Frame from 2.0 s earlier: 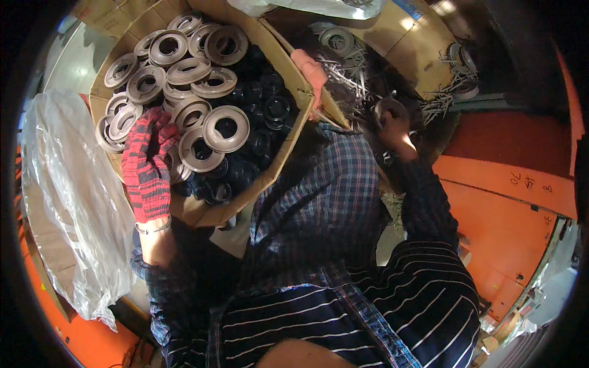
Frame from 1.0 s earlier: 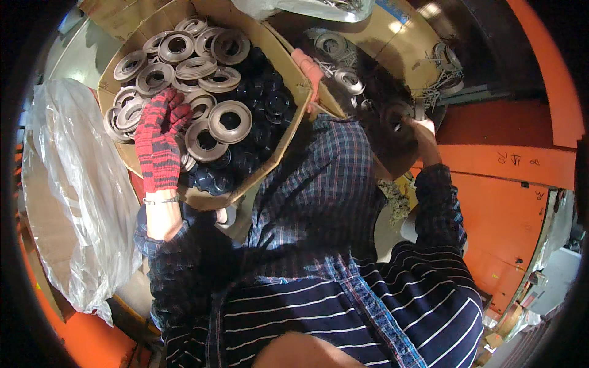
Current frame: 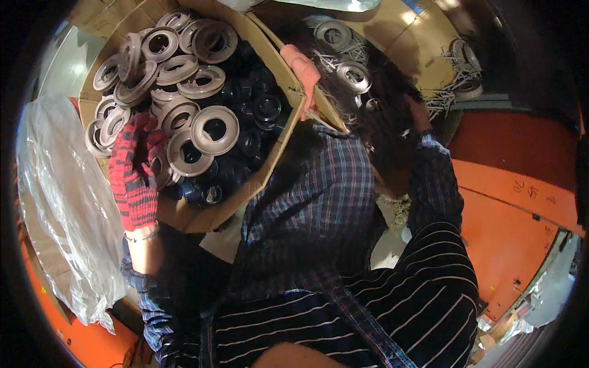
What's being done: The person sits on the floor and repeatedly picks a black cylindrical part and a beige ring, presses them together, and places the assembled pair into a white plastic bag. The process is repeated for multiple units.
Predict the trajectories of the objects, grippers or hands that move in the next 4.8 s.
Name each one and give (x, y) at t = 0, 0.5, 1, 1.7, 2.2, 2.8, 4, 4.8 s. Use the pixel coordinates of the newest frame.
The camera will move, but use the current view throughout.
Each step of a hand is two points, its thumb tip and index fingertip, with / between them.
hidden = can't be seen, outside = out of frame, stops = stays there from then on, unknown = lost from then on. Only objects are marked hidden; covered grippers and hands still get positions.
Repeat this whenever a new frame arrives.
beige ring: hidden hidden (393, 134) (423, 161) (154, 68) (148, 86) hidden hidden
beige ring: hidden hidden hidden (351, 103) (351, 103) (417, 119) hidden hidden
beige ring: (353, 76) (353, 76) (353, 76) (353, 76) (353, 76) (353, 76) (350, 66) (113, 152)
left hand: (129, 136)/(142, 118) (128, 140)/(141, 124) (137, 142)/(143, 118) (129, 127)/(142, 110) (141, 138)/(147, 113) (137, 132)/(146, 113) (146, 150)/(150, 123) (145, 153)/(143, 126)
right hand: (402, 96)/(413, 101) (394, 102)/(413, 98) (399, 135)/(405, 111) (430, 113)/(430, 109) (362, 86)/(370, 78) (419, 110)/(416, 108) (340, 77)/(347, 72) (346, 53)/(351, 61)

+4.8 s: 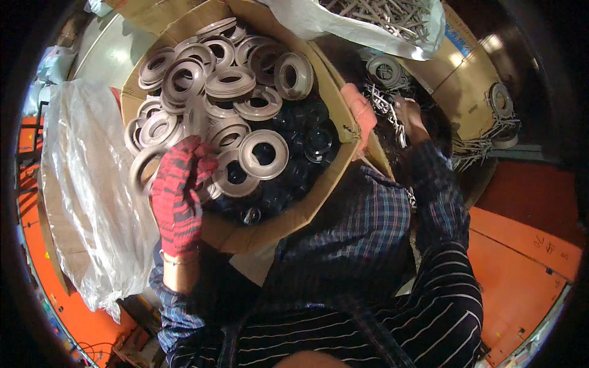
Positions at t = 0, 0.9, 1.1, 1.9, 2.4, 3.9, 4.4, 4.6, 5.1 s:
bunch of beige rings: hidden hidden hidden (472, 188) (440, 160) hidden hidden hidden hidden
black cylindrical part: hidden hidden hidden hidden hidden hidden (353, 84) (215, 156) (198, 182)
left hand: (195, 173)/(196, 144) (212, 171)/(215, 147) (204, 162)/(215, 146) (197, 156)/(211, 141) (188, 146)/(202, 133) (320, 228)/(324, 218) (319, 228)/(328, 215) (313, 229)/(316, 213) (318, 236)/(323, 219)
right hand: (396, 91)/(398, 99) (355, 84)/(354, 76) (365, 85)/(363, 74) (466, 164)/(465, 163) (449, 139)/(449, 133) (350, 71)/(352, 64) (385, 92)/(379, 72) (348, 74)/(358, 59) (340, 83)/(348, 68)

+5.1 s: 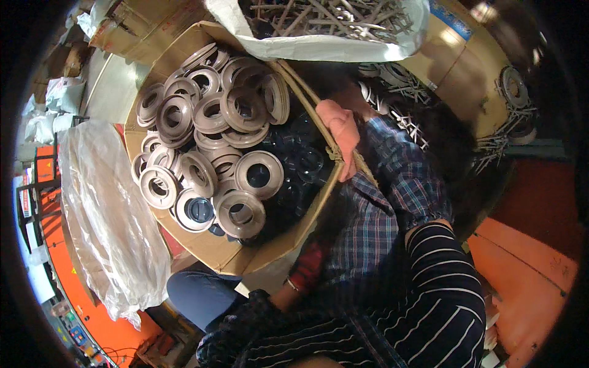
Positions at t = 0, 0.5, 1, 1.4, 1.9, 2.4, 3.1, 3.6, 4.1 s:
beige ring: hidden hidden (201, 185) (197, 184) (217, 201) (199, 199) (213, 194) (217, 195) (219, 202)
black cylindrical part: hidden hidden hidden (295, 139) (201, 223) (221, 207) (238, 182) hidden hidden
left hand: (322, 252)/(328, 235) (274, 268)/(272, 236) (186, 191)/(170, 176) (196, 181)/(175, 170) (195, 190)/(198, 173) (217, 223)/(206, 202) (231, 232)/(209, 191) (234, 242)/(204, 203) (238, 243)/(205, 219)
right hand: (337, 90)/(343, 73) (451, 133)/(445, 112) (268, 149)/(275, 124) (300, 159)/(299, 128) (220, 238)/(191, 203) (229, 223)/(209, 187) (225, 194)/(238, 172) (225, 190)/(233, 167) (242, 162)/(225, 180)

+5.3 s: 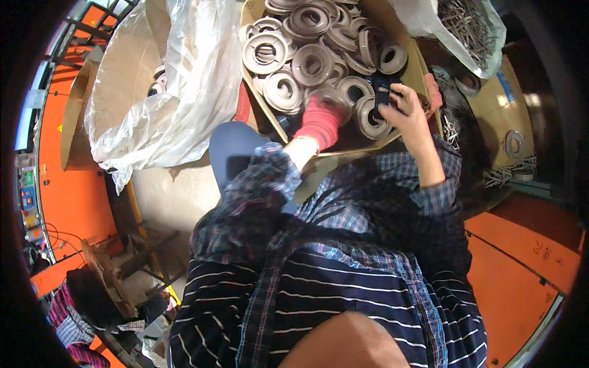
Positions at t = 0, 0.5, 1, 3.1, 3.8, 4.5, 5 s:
black cylindrical part: (385, 98) (364, 130) (370, 142) hidden hidden hidden hidden
beige ring: (329, 106) (343, 122) (351, 131) hidden hidden hidden hidden
beige ring: (283, 91) (283, 91) (283, 91) (310, 91) (323, 151) (343, 150) (329, 146)
black cylindrical part: hidden hidden hidden (328, 123) (345, 161) (357, 153) (345, 153)
left hand: (339, 116)/(339, 106) (350, 151)/(346, 109) (348, 168)/(339, 121) (313, 97)/(315, 88) (311, 173)/(325, 157) (344, 186)/(334, 146) (337, 175)/(325, 141)
right hand: (381, 107)/(390, 91) (349, 139)/(363, 104) (352, 139)/(358, 124) (337, 133)/(336, 128) (335, 173)/(349, 131) (343, 163)/(352, 149) (342, 172)/(366, 132)

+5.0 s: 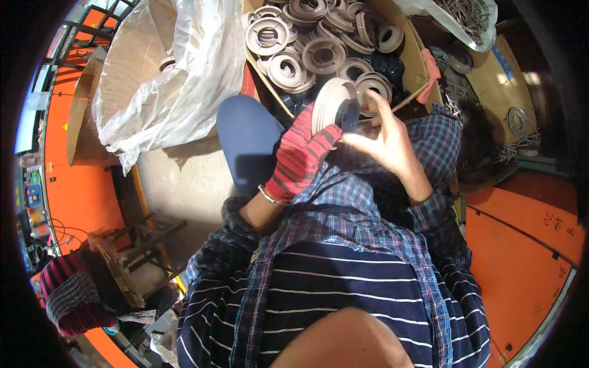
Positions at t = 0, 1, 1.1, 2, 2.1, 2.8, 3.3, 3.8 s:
beige ring: (331, 109) (146, 71) (161, 59) hidden hidden hidden hidden hidden
black cylindrical part: (347, 114) (146, 71) (162, 59) hidden hidden hidden hidden hidden
beige ring: (372, 93) (362, 91) (321, 76) (270, 104) (268, 105) (323, 102) (341, 115) (316, 102)
black cylindrical part: hidden hidden hidden (331, 111) (328, 97) (348, 111) hidden hidden
left hand: (340, 136)/(328, 106) (290, 81)/(280, 49) (316, 88)/(304, 63) (276, 110)/(271, 94) (282, 112)/(281, 97) (340, 140)/(320, 93) (344, 147)/(333, 107) (317, 154)/(313, 109)
right hand: (345, 135)/(366, 99) (365, 86)/(373, 73) (340, 78)/(338, 74) (325, 101)/(332, 97) (328, 91)/(336, 90) (351, 90)/(330, 89) (358, 98)/(338, 107) (351, 88)/(319, 124)

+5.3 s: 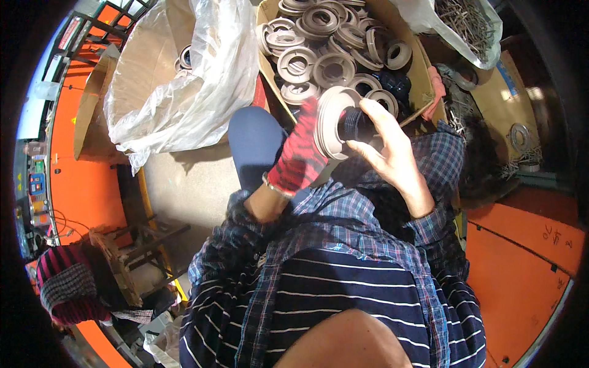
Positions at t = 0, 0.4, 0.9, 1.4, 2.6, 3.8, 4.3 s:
beige ring: (337, 121) (353, 120) (338, 115) (260, 81) hidden hidden hidden
black cylindrical part: (355, 125) (369, 127) (352, 119) hidden hidden hidden hidden
beige ring: hidden hidden hidden hidden (326, 108) (344, 122) (355, 164)
black cylindrical part: hidden hidden hidden hidden (350, 110) (361, 131) (355, 162)
left hand: (336, 146)/(334, 111) (357, 150)/(343, 110) (353, 149)/(337, 107) (264, 124)/(246, 79) (334, 116)/(332, 92) (347, 148)/(345, 119) (342, 192)/(353, 165)
right hand: (352, 145)/(363, 103) (354, 134)/(361, 106) (352, 134)/(361, 116) (359, 94)/(340, 122) (355, 101)/(361, 98) (347, 149)/(365, 108) (359, 151)/(334, 159)

